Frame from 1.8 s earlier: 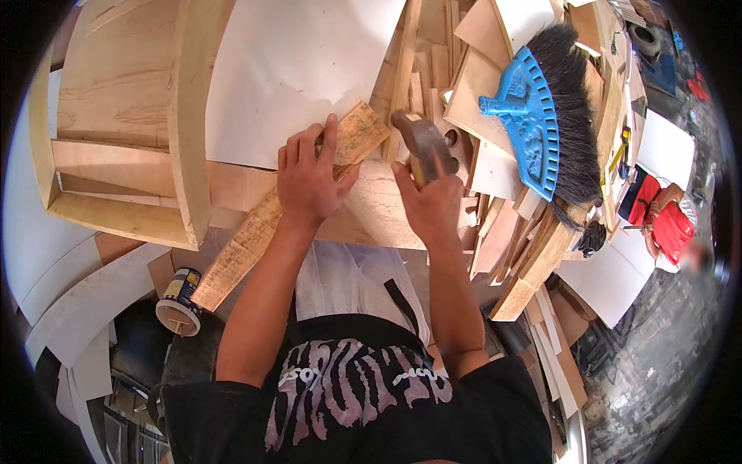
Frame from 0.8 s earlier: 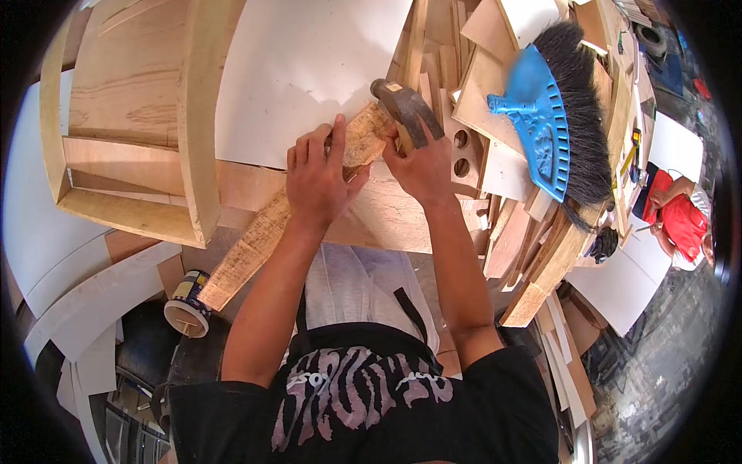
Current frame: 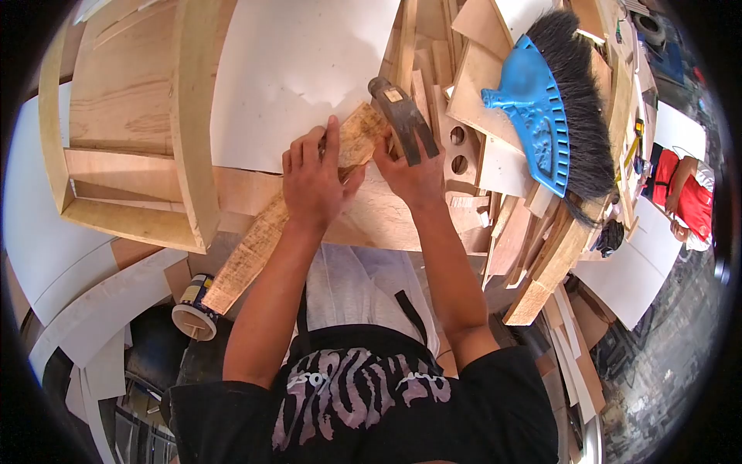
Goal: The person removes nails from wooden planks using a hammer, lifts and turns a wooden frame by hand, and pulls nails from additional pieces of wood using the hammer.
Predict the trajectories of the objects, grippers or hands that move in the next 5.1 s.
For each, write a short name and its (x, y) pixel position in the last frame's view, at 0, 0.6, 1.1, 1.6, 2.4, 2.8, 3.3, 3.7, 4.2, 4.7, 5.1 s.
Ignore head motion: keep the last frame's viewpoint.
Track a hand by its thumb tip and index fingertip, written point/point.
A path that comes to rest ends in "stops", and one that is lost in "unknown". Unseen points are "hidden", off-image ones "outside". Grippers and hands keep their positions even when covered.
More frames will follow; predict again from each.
claw hammer with wooden handle: (402, 122) (402, 131) (419, 130) (416, 125) (424, 182) (417, 175) (459, 210) (425, 155) (400, 133) stops
right hand: (383, 139)/(393, 122) (390, 156)/(393, 128) (393, 137)/(403, 127) (387, 142)/(398, 126) (401, 191)/(409, 181) (394, 180)/(405, 179) (426, 213)/(419, 211) (387, 159)/(404, 154) (376, 143)/(401, 131) (377, 148)/(405, 133) (389, 147)/(408, 133)

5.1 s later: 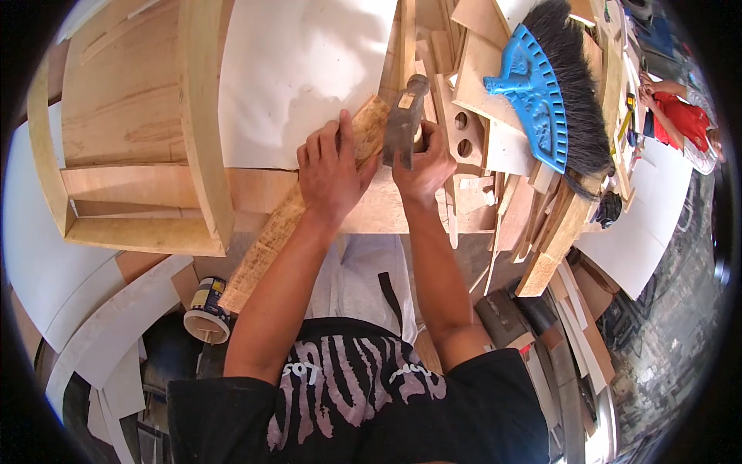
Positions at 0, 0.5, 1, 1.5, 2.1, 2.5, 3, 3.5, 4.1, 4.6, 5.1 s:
claw hammer with wooden handle: (406, 122) (436, 145) (423, 169) (457, 178) (435, 177) (433, 164) (443, 179) (451, 190) (452, 202) (454, 206) (457, 196)
long weathered wooden plank: (291, 209) (291, 209) (290, 211) (289, 212) (290, 210) (291, 210) (289, 213) (324, 147) (323, 197) (350, 158) (294, 218)
left hand: (372, 155)/(344, 113) (374, 158)/(345, 113) (373, 156)/(345, 112) (371, 157)/(345, 113) (371, 159)/(346, 113) (371, 159)/(346, 113) (370, 158)/(347, 113) (344, 126)/(341, 120) (332, 138)/(350, 152) (359, 175)/(354, 139) (373, 165)/(357, 126)
right hand: (399, 136)/(416, 122) (405, 145)/(424, 141) (403, 175)/(413, 163) (417, 178)/(420, 176) (413, 187)/(419, 181) (417, 169)/(419, 177) (425, 186)/(424, 196) (439, 193)/(432, 199) (443, 210)/(430, 207) (444, 215)/(432, 212) (426, 201)/(434, 199)

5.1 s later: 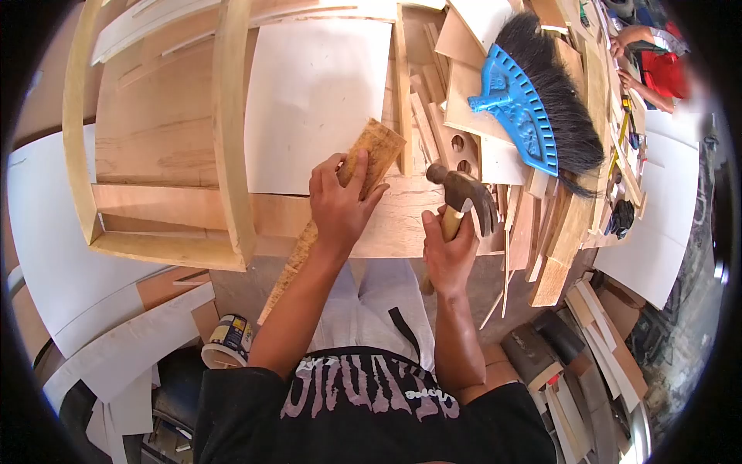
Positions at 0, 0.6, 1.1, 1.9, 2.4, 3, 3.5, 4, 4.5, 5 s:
claw hammer with wooden handle: (456, 206) (397, 138) (386, 121) (373, 122) (400, 113) (418, 156) (408, 151) (414, 157) (425, 163) (424, 162)
left hand: (380, 187)/(362, 151) (367, 177)/(358, 150) (367, 178)/(357, 149) (371, 179)/(360, 156) (370, 179)/(360, 149) (369, 178)/(357, 147) (371, 181)/(348, 143) (373, 189)/(354, 146) (375, 195)/(364, 150) unknown
right hand: (427, 212)/(435, 213) (377, 150)/(403, 138) (369, 143)/(395, 125) (366, 140)/(384, 119) (379, 138)/(396, 115) (405, 164)/(407, 160) (396, 161)/(404, 172) (400, 168)/(404, 176) (413, 173)/(416, 178) (411, 171)/(418, 183)

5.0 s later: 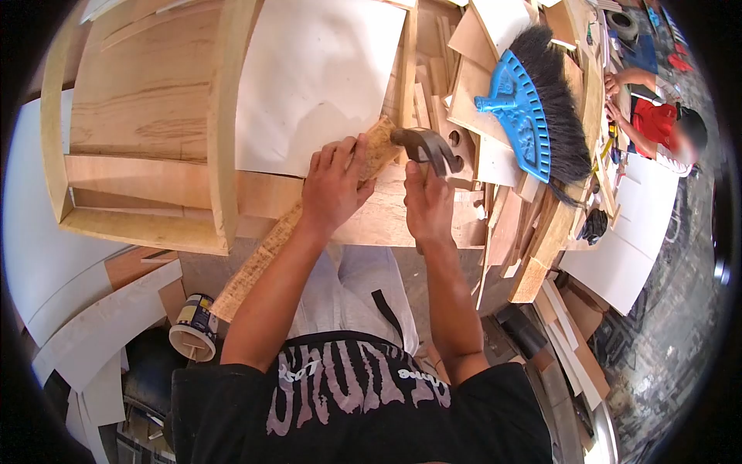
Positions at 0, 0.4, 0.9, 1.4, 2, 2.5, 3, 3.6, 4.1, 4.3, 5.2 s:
claw hammer with wooden handle: (424, 154) (459, 163) (450, 169) (426, 138) (424, 131) (425, 131) (423, 126) (418, 123) (424, 162) (426, 167) (431, 178)
right hand: (412, 162)/(414, 174) (433, 170)/(426, 184) (441, 173)/(431, 192) (402, 142)/(408, 142) (402, 136)/(411, 138) (404, 138)/(414, 137) (404, 135)/(413, 133) (398, 134)/(408, 132) (417, 167)/(404, 174) (415, 173)/(401, 179) (418, 186)/(403, 189)

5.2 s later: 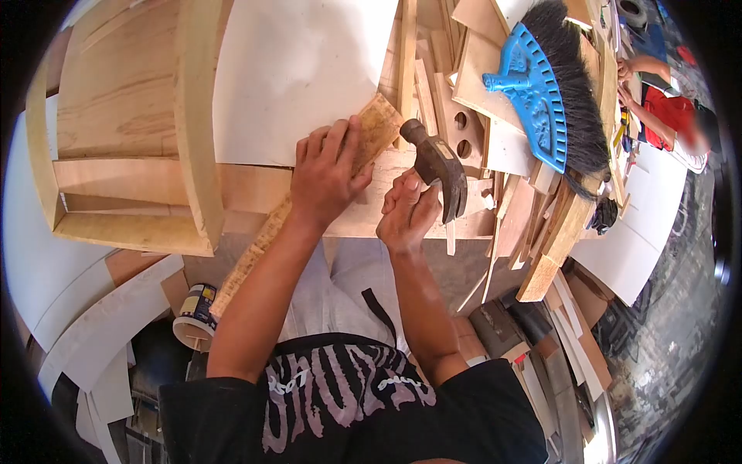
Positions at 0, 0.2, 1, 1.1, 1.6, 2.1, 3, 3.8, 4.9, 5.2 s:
claw hammer with wooden handle: (434, 166) (418, 157) (413, 157) (416, 152) (435, 157) (420, 143) (404, 94) (363, 88) (392, 99) (405, 90)
right hand: (419, 175)/(402, 178) (400, 165)/(396, 165) (403, 161)/(391, 172) (403, 156)/(391, 175) (421, 163)/(403, 176) (401, 149)/(405, 147) (387, 109)/(402, 101) (370, 110)/(383, 86) (379, 121)/(394, 97) (385, 113)/(405, 89)

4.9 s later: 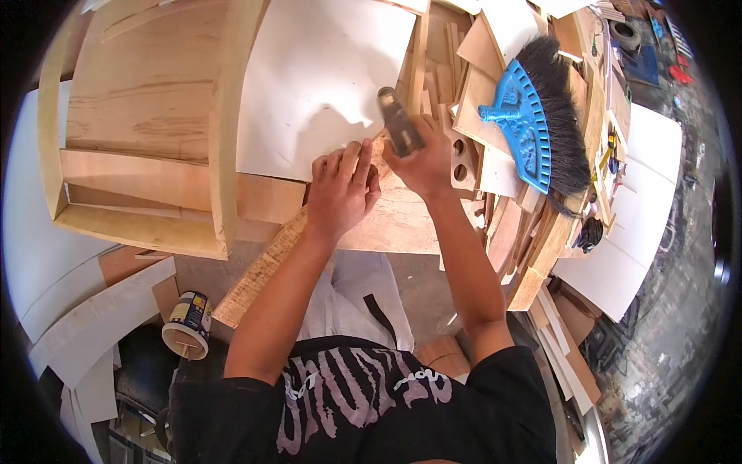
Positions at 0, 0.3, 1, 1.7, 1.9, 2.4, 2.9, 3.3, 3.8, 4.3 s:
claw hammer with wooden handle: (400, 125) (412, 118) (412, 122) (442, 151) (434, 149) (450, 152) (447, 149) (436, 149) (443, 158) (438, 155)
left hand: (372, 179)/(370, 144) (373, 179)/(370, 141) (371, 178)/(371, 143) (381, 187)/(377, 140) stops
right hand: (387, 145)/(401, 124) (393, 138)/(412, 117) (399, 140)/(413, 120) (431, 163)/(432, 167) (422, 162)/(427, 168) (438, 165)/(438, 159) (437, 156)/(431, 168) (427, 164)/(430, 166) (430, 166)/(436, 152) (419, 165)/(426, 161)

